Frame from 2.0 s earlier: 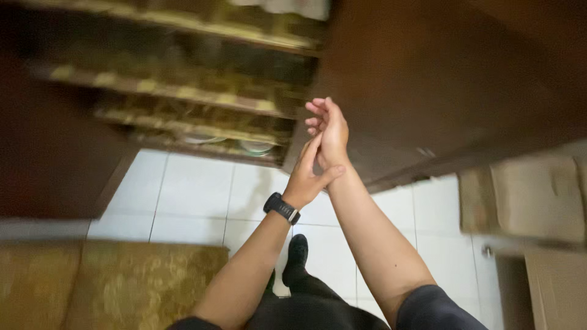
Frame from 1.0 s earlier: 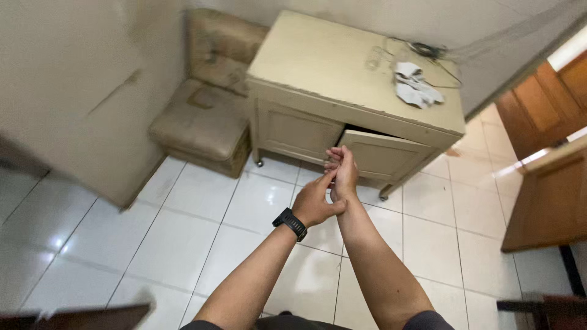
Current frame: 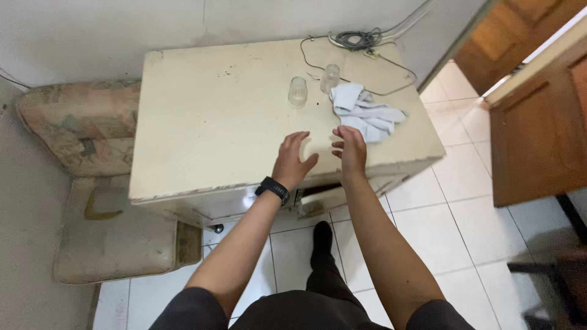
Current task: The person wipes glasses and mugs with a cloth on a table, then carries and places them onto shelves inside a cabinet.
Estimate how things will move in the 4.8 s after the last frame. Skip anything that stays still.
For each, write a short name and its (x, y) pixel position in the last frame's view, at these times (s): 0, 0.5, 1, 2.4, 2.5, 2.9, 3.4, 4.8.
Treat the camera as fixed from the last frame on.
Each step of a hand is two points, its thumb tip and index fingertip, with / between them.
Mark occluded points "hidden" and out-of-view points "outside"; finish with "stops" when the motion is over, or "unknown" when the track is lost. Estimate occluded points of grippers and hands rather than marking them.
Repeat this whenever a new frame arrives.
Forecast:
plain clear glass: (297, 91) (296, 103) (287, 99) outside outside outside hidden hidden
patterned clear glass: (330, 78) (333, 90) (317, 78) outside outside outside outside outside
left hand: (316, 156)/(307, 133) (314, 103)/(285, 87) (298, 95)/(281, 74) outside outside unknown
right hand: (345, 131)/(340, 130) (336, 87)/(352, 68) (307, 78)/(317, 59) outside outside outside outside outside

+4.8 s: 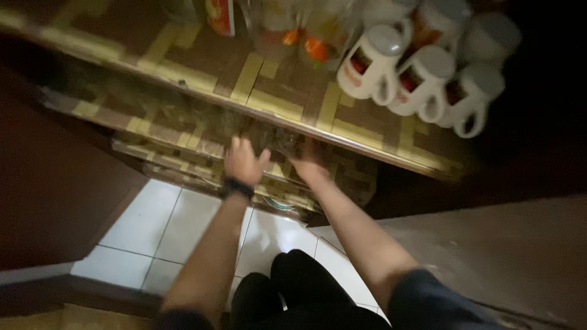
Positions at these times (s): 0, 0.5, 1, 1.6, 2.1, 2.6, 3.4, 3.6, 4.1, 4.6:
white mug with logo: (371, 62) (371, 62) (319, 113) (300, 185) outside outside outside outside outside outside
white mug with logo: (420, 81) (420, 81) (420, 81) (365, 167) outside outside outside outside outside outside
white mug with logo: (470, 96) (470, 96) (470, 96) (421, 154) outside outside outside outside outside outside
left hand: (267, 151)/(249, 146) (345, 123)/(335, 95) (313, 129)/(336, 83) (299, 169)/(295, 129) outside outside outside outside outside outside
right hand: (286, 154)/(307, 131) (388, 145)/(423, 130) (355, 135)/(364, 128) (375, 163)/(385, 171) outside outside outside outside outside outside

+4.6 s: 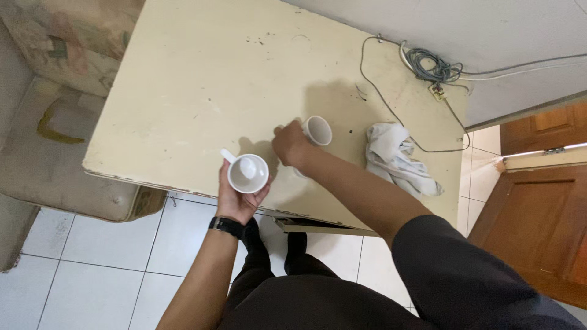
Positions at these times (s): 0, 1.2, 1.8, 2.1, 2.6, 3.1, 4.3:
white cloth: (399, 159) (387, 169) (370, 174) (373, 169) (350, 178) stops
white mug with logo: (247, 173) (367, 141) (341, 149) (236, 151) (237, 159) (235, 160) outside
white mug with logo: (301, 171) (303, 160) stops
white mug with logo: (316, 131) (292, 128) (292, 128) (292, 128) (292, 128) (287, 129) (116, 305)
left hand: (224, 160)/(251, 160) (357, 139)/(364, 142) (352, 157)/(326, 133) (252, 154)/(217, 135) (255, 168)/(227, 144) (252, 168)/(228, 143) outside
right hand: (287, 157)/(287, 147) (386, 170)/(389, 149) (369, 138)/(363, 131) (363, 133)/(367, 125) (278, 151)/(277, 132) (282, 144)/(285, 136) (132, 268)/(138, 273)

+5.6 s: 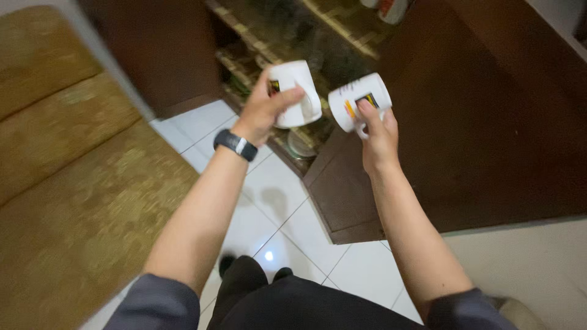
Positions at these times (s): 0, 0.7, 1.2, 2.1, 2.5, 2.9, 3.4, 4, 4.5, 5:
white mug with logo: (293, 93) outside (340, 2) outside stops
white mug with logo: (360, 102) (369, 12) (374, 27) outside stops
left hand: (298, 91)/(292, 71) (335, 31)/outside (337, 35)/(363, 7) (334, 60)/(332, 64) (427, 281)/(431, 280) outside outside outside outside outside
right hand: (364, 105)/(366, 96) (364, 35)/(391, 40) (368, 50)/(401, 48) (345, 66)/(360, 59) (437, 302)/(429, 271) outside outside outside outside outside

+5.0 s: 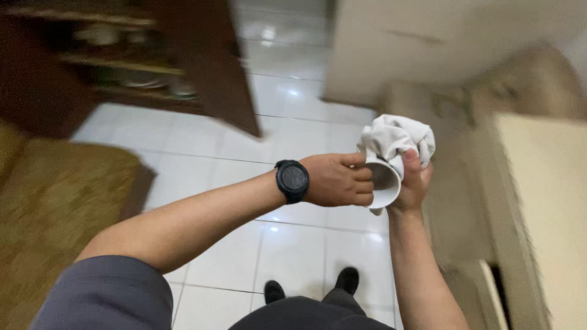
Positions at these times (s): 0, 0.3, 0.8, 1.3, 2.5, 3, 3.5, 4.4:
white cloth: (399, 145) (313, 110) (230, 76) outside (154, 35) outside outside outside
white mug with logo: (379, 183) (298, 133) (212, 92) (135, 20) outside outside outside (157, 10)
left hand: (357, 192)/(355, 191) (291, 163)/(287, 161) (187, 64)/(196, 74) (111, 4)/outside outside outside outside outside
right hand: (413, 150)/(400, 130) (319, 112)/(311, 104) (224, 43)/(208, 53) outside outside outside outside outside

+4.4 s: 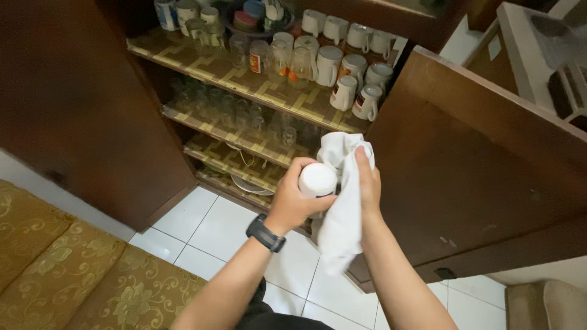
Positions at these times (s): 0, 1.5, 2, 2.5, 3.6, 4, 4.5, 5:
white cloth: (345, 197) (374, 200) (366, 194) (367, 183) (433, 222) (406, 248) (462, 213) (546, 194)
white mug with logo: (317, 182) (329, 109) (356, 115) stops
glass with orange fruit print: (300, 67) hidden (310, 66) (304, 60) (380, 183) (397, 186) (346, 95) (341, 93)
left hand: (334, 196)/(313, 164) (324, 104)/(342, 84) (316, 88)/(314, 61) (318, 94)/(309, 55) (330, 160)/(361, 161) (363, 163)/(367, 159) (350, 107)/(339, 74) (350, 103)/(343, 74)
right hand: (360, 150)/(349, 146) (415, 178)/(404, 168) (410, 172)/(397, 165) (400, 169)/(396, 166) (440, 218)/(449, 186) (407, 213)/(402, 200) (479, 195)/(473, 187) (563, 159)/outside

